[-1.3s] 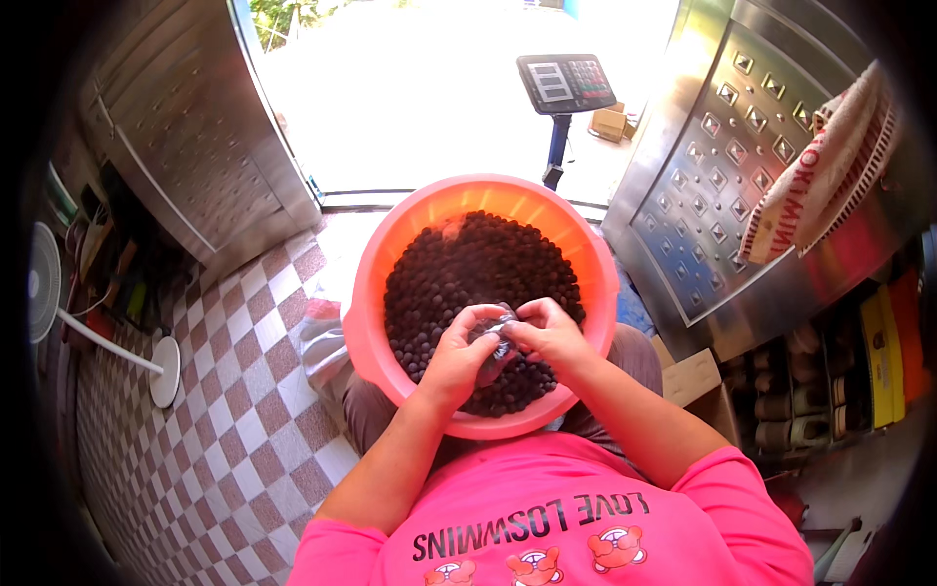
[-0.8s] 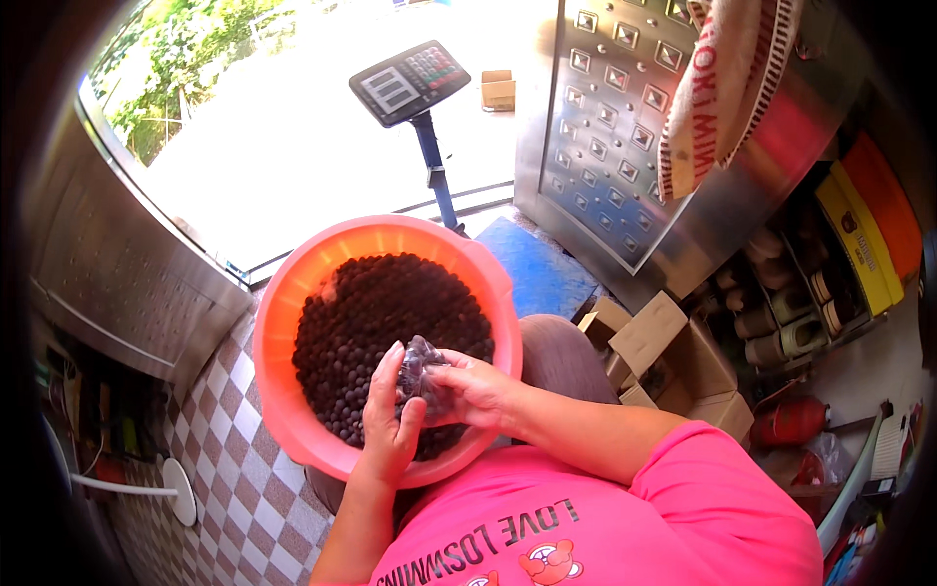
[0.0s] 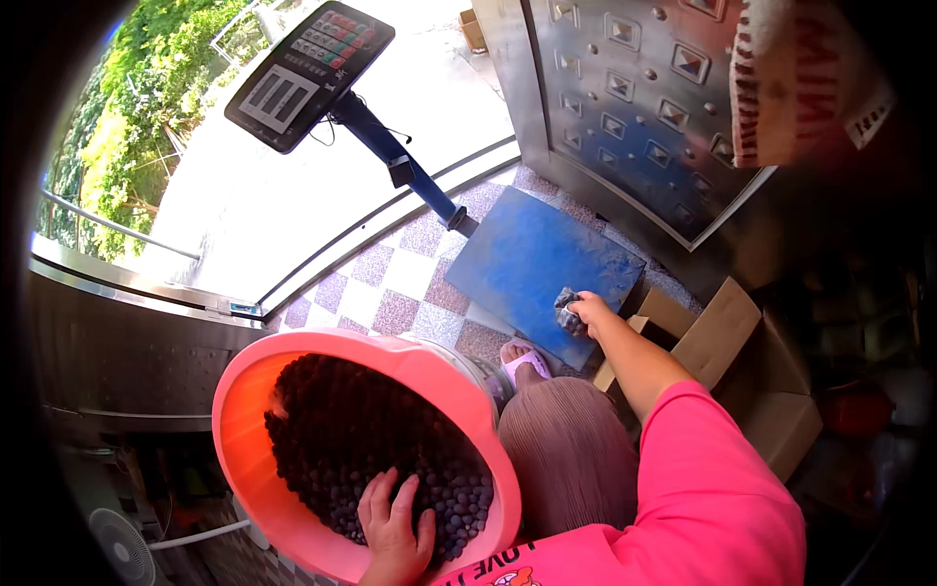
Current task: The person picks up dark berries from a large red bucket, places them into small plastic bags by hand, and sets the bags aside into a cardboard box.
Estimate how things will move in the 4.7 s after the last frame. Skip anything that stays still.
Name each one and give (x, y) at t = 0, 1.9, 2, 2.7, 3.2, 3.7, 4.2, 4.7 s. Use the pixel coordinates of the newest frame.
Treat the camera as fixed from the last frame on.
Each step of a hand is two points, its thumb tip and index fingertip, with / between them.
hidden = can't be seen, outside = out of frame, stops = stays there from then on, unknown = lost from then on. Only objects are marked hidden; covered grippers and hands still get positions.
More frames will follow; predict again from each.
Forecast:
small clear plastic bag of berries: (570, 312) (566, 309) (566, 309) (560, 302) (563, 324) (659, 342) (739, 391) hidden
left hand: (425, 517)/(411, 483) (436, 508)/(426, 484) (433, 510)/(423, 485) (429, 520)/(423, 494) (427, 518)/(420, 490) (421, 506)/(413, 477) (401, 500)/(399, 472) (411, 503)/(393, 477)
right hand: (565, 306)/(563, 296) (603, 389)/(598, 383) (602, 373)/(598, 368) (555, 303)/(573, 281) (561, 318)/(563, 310) (665, 333)/(663, 318) (741, 383)/(746, 377) (726, 346)/(720, 348)

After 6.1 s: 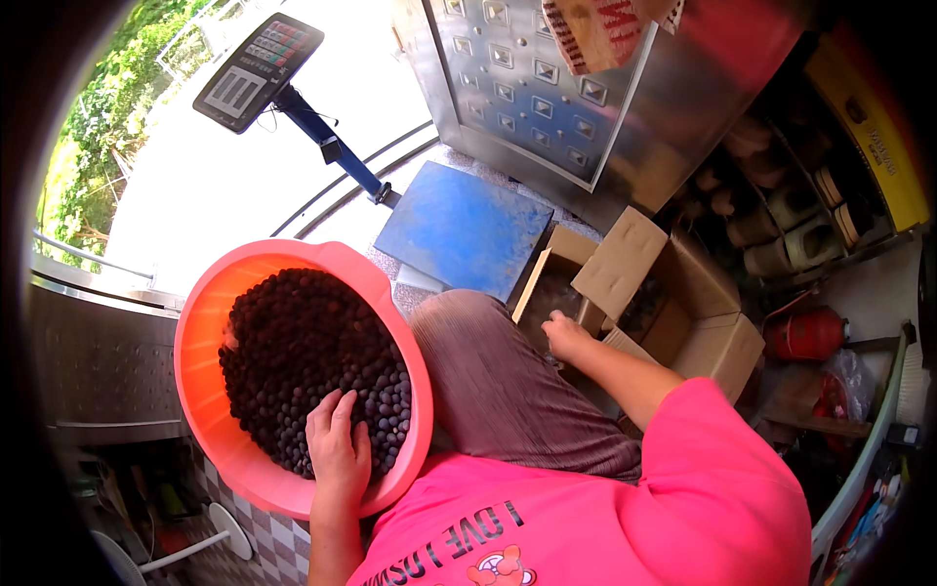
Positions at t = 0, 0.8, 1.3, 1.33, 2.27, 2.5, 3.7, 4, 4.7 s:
small clear plastic bag: hidden (556, 310) (561, 310) (557, 308) (333, 400) stops
left hand: (356, 427)/(350, 395) (359, 423)/(351, 393) (357, 419)/(345, 395) (355, 419)/(344, 396) (311, 413)/(316, 411) (306, 416)/(312, 415) (303, 417)/(306, 408) (315, 411)/(314, 399) (337, 408)/(339, 409)
right hand: (553, 341)/(548, 335) (564, 328)/(557, 316) (577, 273)/(579, 274) (575, 268)/(577, 269) (328, 357)/(321, 350) (339, 347)/(334, 334) (356, 343)/(337, 356) (360, 359)/(336, 365) (359, 415)/(319, 402)

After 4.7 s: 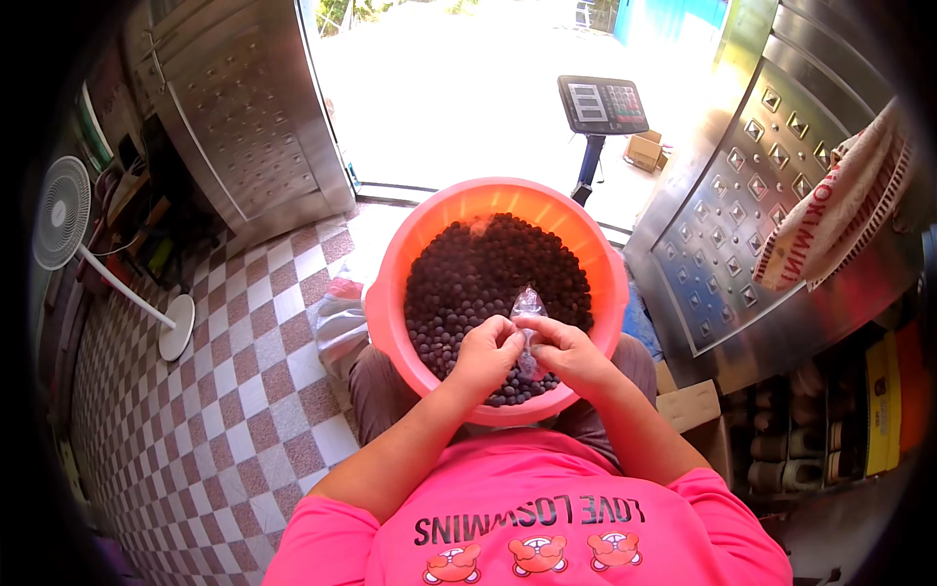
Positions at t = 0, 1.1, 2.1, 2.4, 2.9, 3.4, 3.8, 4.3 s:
small clear plastic bag: (530, 331) (517, 366) (514, 366) (509, 358) (507, 359) (517, 350) (510, 364) (494, 370)
handful of dark berries: hidden hidden hidden hidden hidden (544, 282) (521, 307) (496, 336)
left hand: (524, 336)/(516, 338) (497, 331)/(495, 339) (498, 334)/(494, 343) (496, 334)/(492, 343) (485, 324)/(484, 333) (488, 322)/(486, 329) (487, 322)/(487, 330) (478, 317)/(479, 326)
right hand: (539, 351)/(516, 321) (537, 334)/(551, 339) (526, 332)/(518, 330) (493, 298)/(501, 274) (495, 317)/(501, 304) (532, 245)/(531, 249) (521, 274)/(513, 280) (498, 311)/(496, 314)

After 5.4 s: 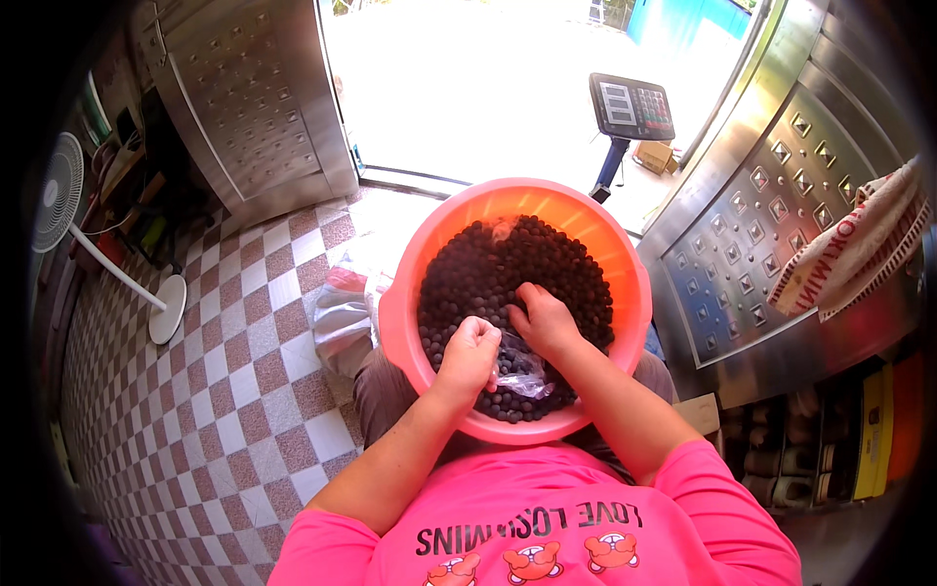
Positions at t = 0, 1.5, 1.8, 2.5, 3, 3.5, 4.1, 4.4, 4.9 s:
right hand: (513, 308)/(522, 296) (512, 359)/(509, 335) (545, 332)/(543, 318) (535, 350)/(549, 340) (562, 316)/(561, 330) (518, 319)/(511, 318) (537, 334)/(543, 314) (537, 337)/(537, 334) (538, 320)/(543, 321)

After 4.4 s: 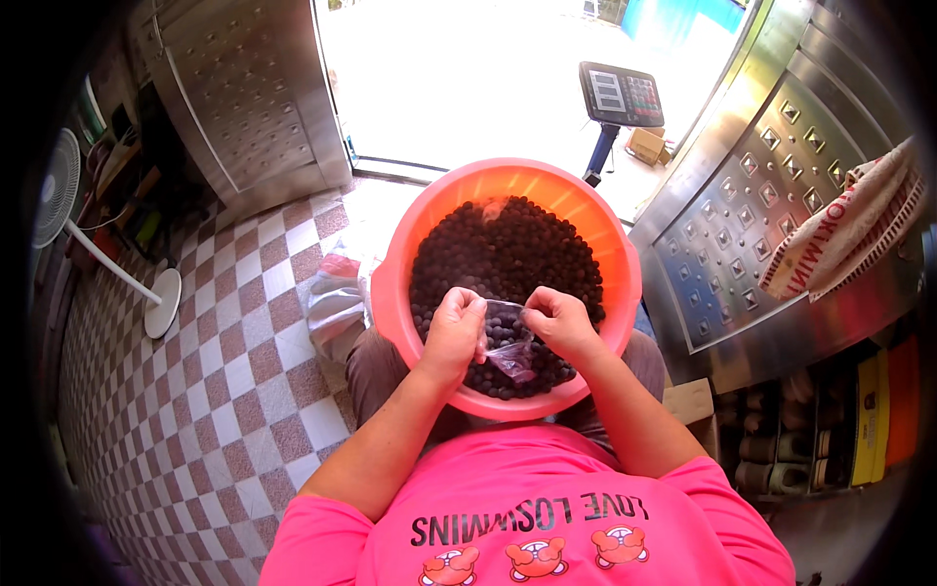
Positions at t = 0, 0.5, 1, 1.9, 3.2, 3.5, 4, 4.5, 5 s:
small clear plastic bag: (508, 343) (508, 336) (510, 338) (509, 339) (509, 344) (506, 349) (510, 339) (511, 305) (502, 321)
left hand: (483, 299)/(481, 305) (477, 293)/(476, 299) (482, 299)/(479, 304) (483, 299)/(481, 305) (486, 299)/(483, 305) (488, 301)/(485, 306) (489, 317)/(485, 314) (470, 282)/(482, 279) (472, 287)/(482, 284)
right hand: (527, 316)/(528, 314) (528, 297)/(532, 297) (539, 322)/(544, 310) (543, 307)/(542, 309) (558, 287)/(555, 284) (522, 306)/(526, 285) (549, 285)/(545, 284) (567, 287)/(563, 283) (536, 315)/(530, 297)

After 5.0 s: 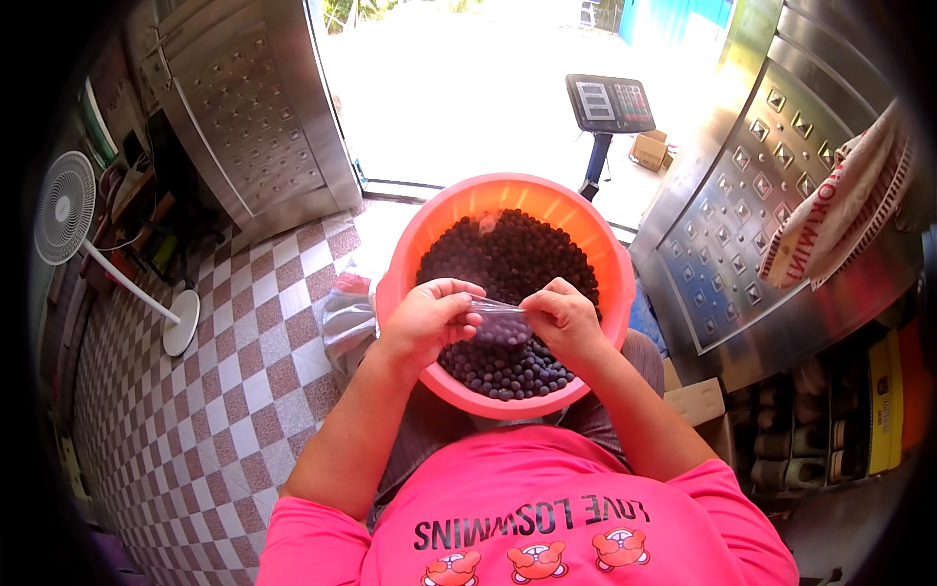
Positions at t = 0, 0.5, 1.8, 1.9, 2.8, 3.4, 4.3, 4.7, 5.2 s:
small clear plastic bag: (499, 325) (508, 336) (508, 350) (508, 352) (507, 338) (500, 348) (502, 338) (525, 324) (653, 294)
left hand: (469, 294)/(479, 291) (498, 315)/(498, 312) (525, 327)/(530, 326) (526, 327)/(533, 330) (513, 330)/(516, 338) (499, 316)/(510, 332) (500, 319)/(495, 317) (523, 315)/(529, 275) (419, 300)/(430, 279)
right hand: (532, 319)/(525, 301) (513, 320)/(506, 302) (519, 314)/(516, 308) (521, 313)/(516, 306) (528, 302)/(527, 298) (521, 320)/(507, 299) (503, 321)/(503, 319) (540, 311)/(525, 298) (664, 290)/(660, 283)

